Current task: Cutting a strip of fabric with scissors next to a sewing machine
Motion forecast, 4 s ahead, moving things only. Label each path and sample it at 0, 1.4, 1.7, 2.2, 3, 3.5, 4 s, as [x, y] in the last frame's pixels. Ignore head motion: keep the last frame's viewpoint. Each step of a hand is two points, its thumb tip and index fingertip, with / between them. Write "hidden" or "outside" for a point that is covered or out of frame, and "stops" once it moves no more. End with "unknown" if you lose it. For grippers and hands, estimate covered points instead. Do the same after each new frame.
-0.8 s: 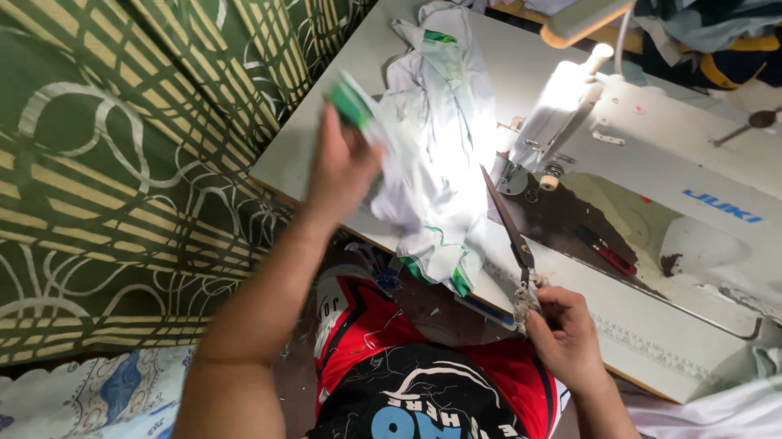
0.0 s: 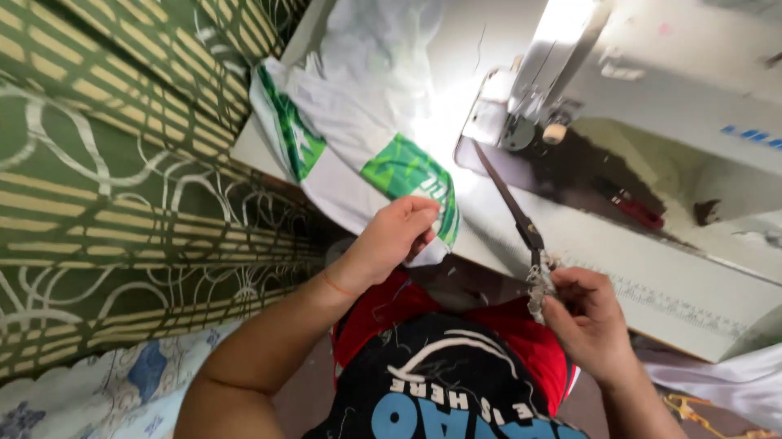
large scissors with cloth-wrapped handle: [528, 232] [480, 229] [478, 227] [479, 235] [482, 241] [483, 246] [480, 239]
white jersey with bright green trim: [358, 122] [355, 97] [353, 98] [351, 101] [353, 102] [354, 98] [366, 82]
left hand: [433, 213]/[440, 213] [423, 181]/[426, 159] [427, 187]/[428, 173] [434, 193]/[431, 183] [447, 203]/[445, 181] [441, 203]/[440, 193] [432, 199]/[425, 186]
right hand: [550, 303]/[563, 278] [508, 303]/[519, 268] [505, 305]/[514, 263] [506, 314]/[503, 272] stops

